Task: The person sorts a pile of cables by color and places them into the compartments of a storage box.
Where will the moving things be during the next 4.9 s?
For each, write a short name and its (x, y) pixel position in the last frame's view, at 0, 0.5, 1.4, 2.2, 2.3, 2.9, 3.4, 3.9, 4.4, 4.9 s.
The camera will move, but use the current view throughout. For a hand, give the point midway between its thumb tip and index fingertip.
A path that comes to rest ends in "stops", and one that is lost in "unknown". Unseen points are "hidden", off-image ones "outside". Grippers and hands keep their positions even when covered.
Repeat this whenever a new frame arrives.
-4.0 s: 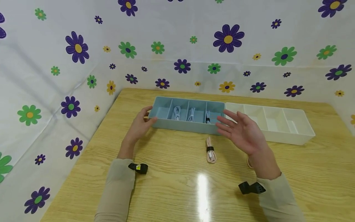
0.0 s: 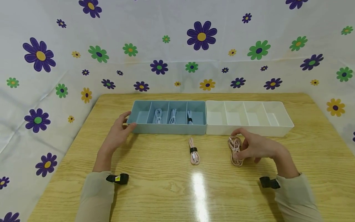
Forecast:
large coiled pink cable: (236, 150) (236, 150) (234, 148) (234, 141) (234, 140) (236, 135) (238, 132) (238, 131) (242, 128) (240, 123)
right hand: (223, 143) (220, 141) (218, 141) (221, 132) (222, 131) (226, 127) (228, 125) (229, 124) (231, 119) (231, 114)

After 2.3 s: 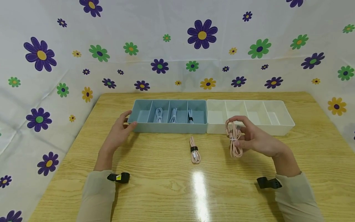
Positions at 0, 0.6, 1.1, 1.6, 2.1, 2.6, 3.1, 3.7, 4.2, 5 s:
large coiled pink cable: (235, 139) (237, 134) (239, 131) (239, 130) (242, 127) (240, 122) (242, 115) (229, 110) (221, 108) (216, 112)
right hand: (223, 130) (226, 126) (229, 124) (230, 123) (232, 118) (232, 113) (233, 107) (219, 101) (211, 101) (207, 105)

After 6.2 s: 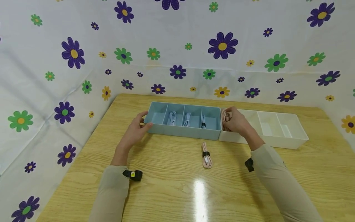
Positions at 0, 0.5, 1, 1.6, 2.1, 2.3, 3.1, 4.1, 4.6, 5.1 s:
right hand: (217, 115) (217, 108) (217, 107) (218, 108) (219, 107) (220, 107) (229, 103) (235, 112) (234, 114) (234, 116)

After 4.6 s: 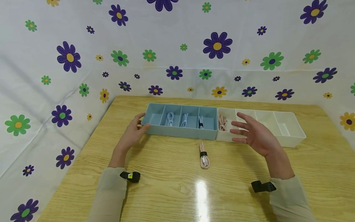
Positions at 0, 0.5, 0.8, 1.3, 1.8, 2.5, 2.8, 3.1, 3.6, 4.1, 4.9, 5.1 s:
right hand: (230, 114) (230, 116) (229, 118) (229, 119) (229, 120) (223, 123) (219, 126) (213, 131) (205, 137) (200, 140) (196, 145) (196, 146)

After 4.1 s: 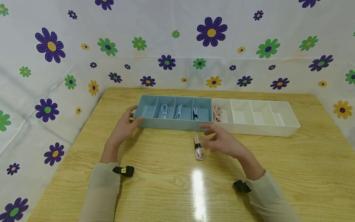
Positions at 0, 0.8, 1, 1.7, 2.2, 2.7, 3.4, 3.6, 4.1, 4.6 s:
pink cable with black strap: (198, 147) (198, 147) (198, 147) (198, 147) (198, 147) (198, 146) (201, 144) (202, 144) (203, 140) (203, 138)
right hand: (194, 133) (190, 138) (190, 139) (187, 141) (186, 145) (187, 149) (190, 149) (192, 149) (192, 142) (192, 140)

